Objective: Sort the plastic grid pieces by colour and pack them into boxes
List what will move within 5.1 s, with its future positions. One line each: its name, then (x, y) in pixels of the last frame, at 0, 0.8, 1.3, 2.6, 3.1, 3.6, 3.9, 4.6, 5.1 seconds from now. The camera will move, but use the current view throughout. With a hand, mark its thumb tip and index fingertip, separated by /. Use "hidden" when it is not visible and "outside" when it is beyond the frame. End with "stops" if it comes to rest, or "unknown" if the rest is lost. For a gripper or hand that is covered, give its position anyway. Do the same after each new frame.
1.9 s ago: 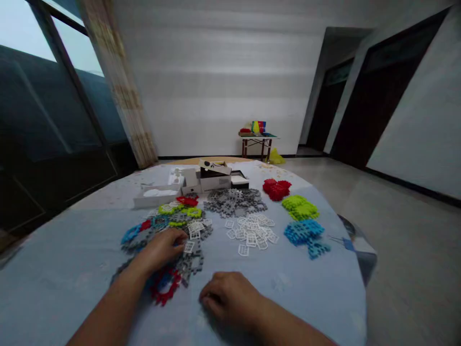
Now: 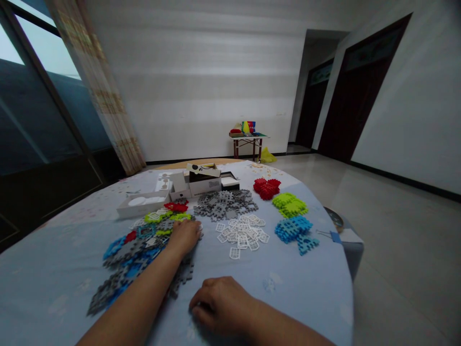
white square lattice piece: hidden hidden hidden hidden hidden hidden (168, 230) (190, 239) hidden
left hand: (199, 231)/(202, 226) (202, 236)/(201, 238) (203, 224)/(204, 219) (223, 234)/(224, 228) (180, 235)/(180, 228) (179, 236)/(179, 236) (166, 226)/(167, 228) (199, 240)/(200, 232) (175, 264)/(180, 246)

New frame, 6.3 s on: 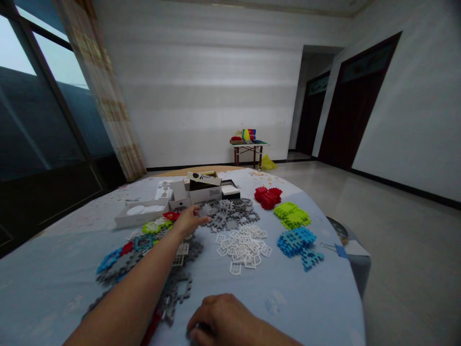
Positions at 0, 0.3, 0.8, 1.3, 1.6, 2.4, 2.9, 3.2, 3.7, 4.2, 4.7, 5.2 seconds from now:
white square lattice piece: hidden hidden (183, 250) (180, 262) (194, 264) (233, 272) stops
white square lattice piece: hidden hidden hidden hidden hidden (180, 263) (193, 255) (205, 258) (224, 264) (224, 264) (224, 264) hidden
left hand: (210, 219)/(201, 209) (207, 216)/(199, 207) (186, 255)/(184, 245) (180, 243)/(181, 246) (210, 249)/(212, 247) (177, 272)/(180, 263) (196, 259)/(191, 263) (214, 260)/(214, 247) (180, 250)/(180, 244) (178, 246)/(179, 247) (210, 252)/(211, 241) (200, 256)/(200, 240)

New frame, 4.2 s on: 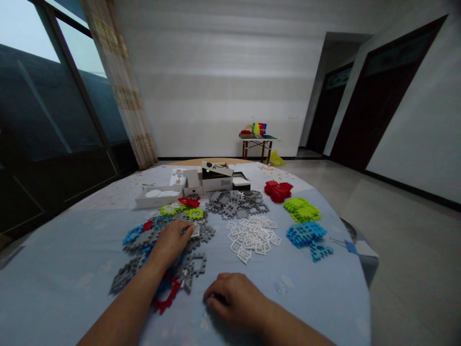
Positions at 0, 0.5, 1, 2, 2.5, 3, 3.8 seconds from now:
grey toothed tile: (207, 233) (208, 232) (209, 232) (211, 236) (242, 213) stops
left hand: (194, 227)/(194, 228) (224, 234)/(224, 225) (213, 238)/(212, 224) (210, 242)/(216, 232) (217, 181)/(216, 185) (204, 212)/(200, 206) (194, 221)/(194, 218)

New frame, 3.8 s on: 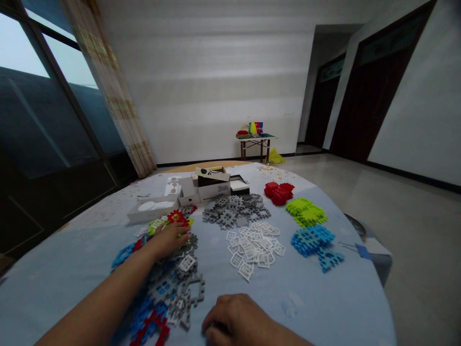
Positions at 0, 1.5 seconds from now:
left hand: (190, 235)/(191, 231) (176, 261)/(186, 239)

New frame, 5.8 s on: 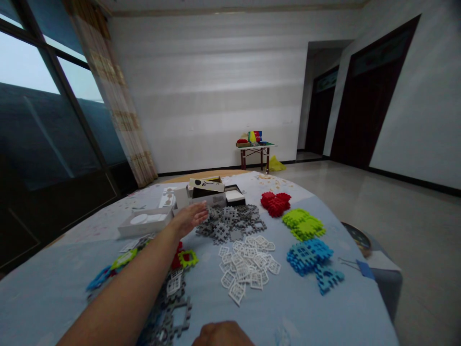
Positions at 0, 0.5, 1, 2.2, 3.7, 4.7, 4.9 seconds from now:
solid red toothed tile: (177, 254) (174, 255) (174, 255) (175, 276) (268, 203) (271, 205) (271, 205)
left hand: (205, 204)/(206, 207) (180, 245)/(182, 241) (178, 267)/(177, 265) (168, 270)/(161, 286) (201, 301)/(208, 302) unknown

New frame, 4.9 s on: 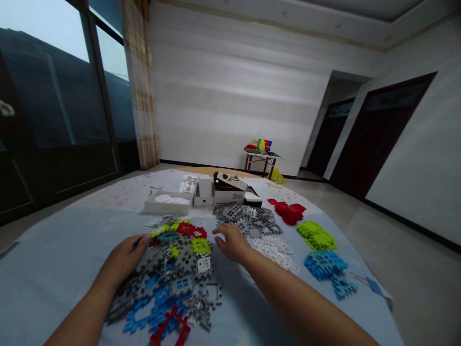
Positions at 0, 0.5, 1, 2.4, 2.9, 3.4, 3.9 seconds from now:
red toothed tile with white insert: (186, 229) (186, 229) (251, 222) (292, 199) (301, 199) (301, 202) (301, 205)
right hand: (217, 239)/(212, 234) (202, 224)/(202, 218) (249, 224)/(243, 222) (294, 199)/(293, 200) (306, 197)/(307, 196) (286, 202)/(282, 200) (212, 267)/(208, 259)

